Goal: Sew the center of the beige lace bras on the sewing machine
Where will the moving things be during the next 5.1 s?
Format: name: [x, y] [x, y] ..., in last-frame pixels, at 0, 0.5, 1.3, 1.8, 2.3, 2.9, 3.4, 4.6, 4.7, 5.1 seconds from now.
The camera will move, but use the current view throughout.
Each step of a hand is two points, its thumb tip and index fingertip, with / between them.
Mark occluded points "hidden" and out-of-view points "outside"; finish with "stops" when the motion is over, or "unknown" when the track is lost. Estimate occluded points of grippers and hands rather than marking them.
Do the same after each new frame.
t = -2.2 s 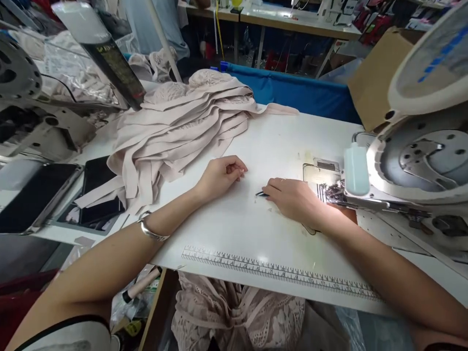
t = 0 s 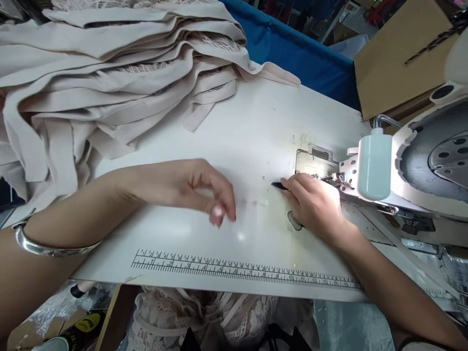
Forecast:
red thread snips with black blades: [280, 185] [263, 208] [255, 227] [263, 203] [264, 206] [273, 251] [254, 224] stops
left hand: [229, 223]/[233, 222] [235, 157]/[227, 163] [231, 159]/[228, 165] [229, 159]/[226, 166] [232, 160]/[227, 165] [232, 159]/[228, 165] [236, 153]/[229, 164] [239, 225]/[245, 214] [229, 211]/[239, 201] [226, 216]/[235, 205]
right hand: [285, 190]/[279, 189] [271, 207]/[262, 208] [262, 215]/[256, 215] [264, 212]/[257, 212] [269, 209]/[262, 209] [264, 231]/[249, 220] [268, 219]/[254, 214] [285, 231]/[270, 226] stops

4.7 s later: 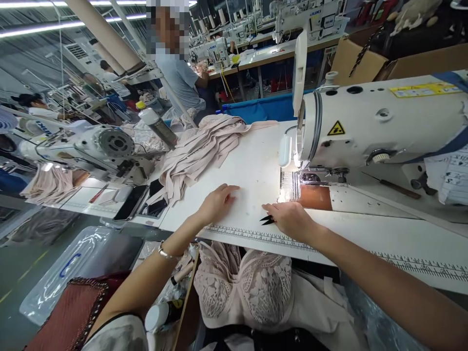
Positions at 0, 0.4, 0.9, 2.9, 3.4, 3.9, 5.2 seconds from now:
red thread snips with black blades: [269, 219] [266, 220] [271, 218] hidden [400, 229] stops
yellow roll of clear tape: hidden hidden hidden [203, 101] [211, 169] [226, 222] [236, 260]
left hand: [233, 198]/[241, 195] [232, 202]/[239, 198] [225, 257]/[227, 258] [202, 102]/[199, 101] [202, 160]/[212, 163] [236, 240]/[230, 219] [238, 284]/[232, 280]

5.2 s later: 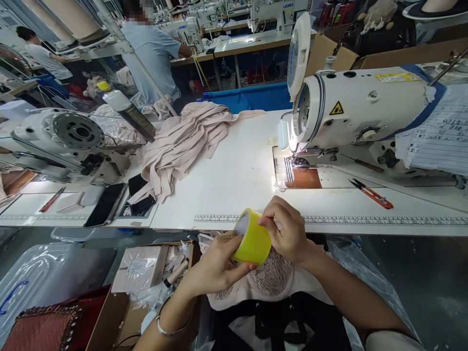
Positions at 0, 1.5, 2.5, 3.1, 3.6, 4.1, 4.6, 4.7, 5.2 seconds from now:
yellow roll of clear tape: [252, 237] [218, 223] [248, 240] [252, 260] [184, 226] [181, 171] [186, 173] stops
left hand: [255, 259]/[248, 257] [231, 236]/[224, 233] [256, 255]/[242, 260] [246, 275]/[257, 273] [198, 218]/[187, 225] [191, 166]/[181, 167] [199, 169]/[189, 170] [202, 169]/[191, 170] [204, 169]/[193, 167]
right hand: [261, 212]/[267, 225] [261, 206]/[260, 199] [274, 192]/[275, 200] [282, 172]/[289, 184] [272, 159]/[276, 166] [263, 173]/[265, 168] [268, 174]/[268, 178] stops

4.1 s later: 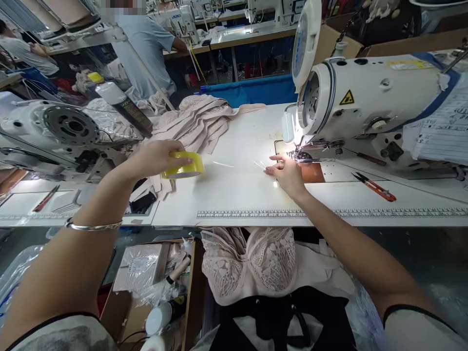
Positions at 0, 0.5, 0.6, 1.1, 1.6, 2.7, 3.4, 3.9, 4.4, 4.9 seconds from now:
left hand: [194, 161]/[182, 162] [202, 164]/[191, 165] [204, 164]/[192, 165] [206, 164]/[195, 162] [207, 164]/[196, 162] [211, 159]/[198, 161] [209, 159]/[198, 163] [210, 163]/[198, 163] stops
right hand: [266, 168]/[268, 163] [271, 169]/[272, 173] [271, 170]/[271, 173] [271, 170]/[270, 174] [271, 170]/[271, 174] [271, 169]/[272, 174] [271, 168]/[272, 175] [270, 170]/[271, 176] [276, 170]/[275, 167] [250, 201]/[249, 168]

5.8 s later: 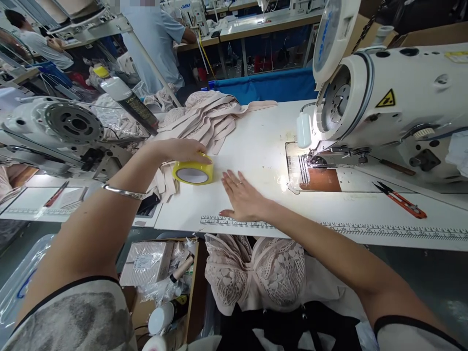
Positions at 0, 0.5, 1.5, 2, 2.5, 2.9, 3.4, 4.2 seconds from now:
red thread snips with black blades: [403, 202] [403, 202] [350, 195] [284, 193] [230, 191] [367, 199] [380, 208] [380, 208]
yellow roll of clear tape: [193, 172] [193, 172] [193, 170] [191, 172] [192, 172] [175, 160] [130, 242] [212, 228]
left hand: [216, 166]/[199, 165] [213, 166]/[201, 166] [214, 174]/[214, 178] [211, 175]/[212, 177] [210, 174]/[212, 177] [188, 173]/[188, 168] [150, 234]/[168, 233] [216, 209]/[223, 206]
right hand: [215, 214]/[221, 179] [251, 199]/[259, 170] [355, 200]/[348, 199] unknown

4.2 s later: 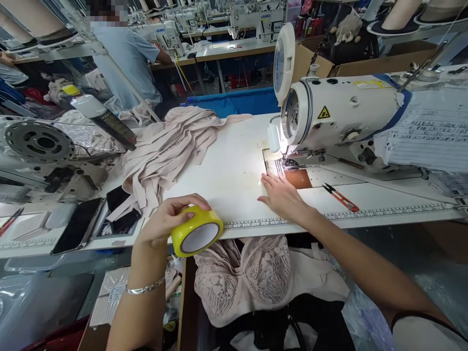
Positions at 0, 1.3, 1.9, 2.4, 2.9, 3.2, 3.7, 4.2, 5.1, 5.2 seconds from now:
yellow roll of clear tape: [197, 232] [206, 237] [205, 238] [205, 238] [205, 239] [204, 239] [204, 239] [205, 239] [231, 215] [234, 216]
left hand: [200, 213]/[207, 211] [200, 213]/[210, 212] [200, 214]/[209, 213] [199, 215]/[209, 213] [200, 216]/[209, 214] [200, 216]/[209, 214] [200, 216]/[209, 214] [201, 216]/[210, 214] [236, 208]/[240, 193] [240, 210]/[244, 194]
right hand: [255, 196]/[257, 177] [258, 174]/[259, 176] [259, 173]/[260, 175] [259, 176]/[259, 176] [257, 170]/[261, 173] [253, 175]/[256, 180] [254, 174]/[253, 174] [263, 173]/[268, 177] [271, 197]/[267, 202] [262, 195]/[259, 196]

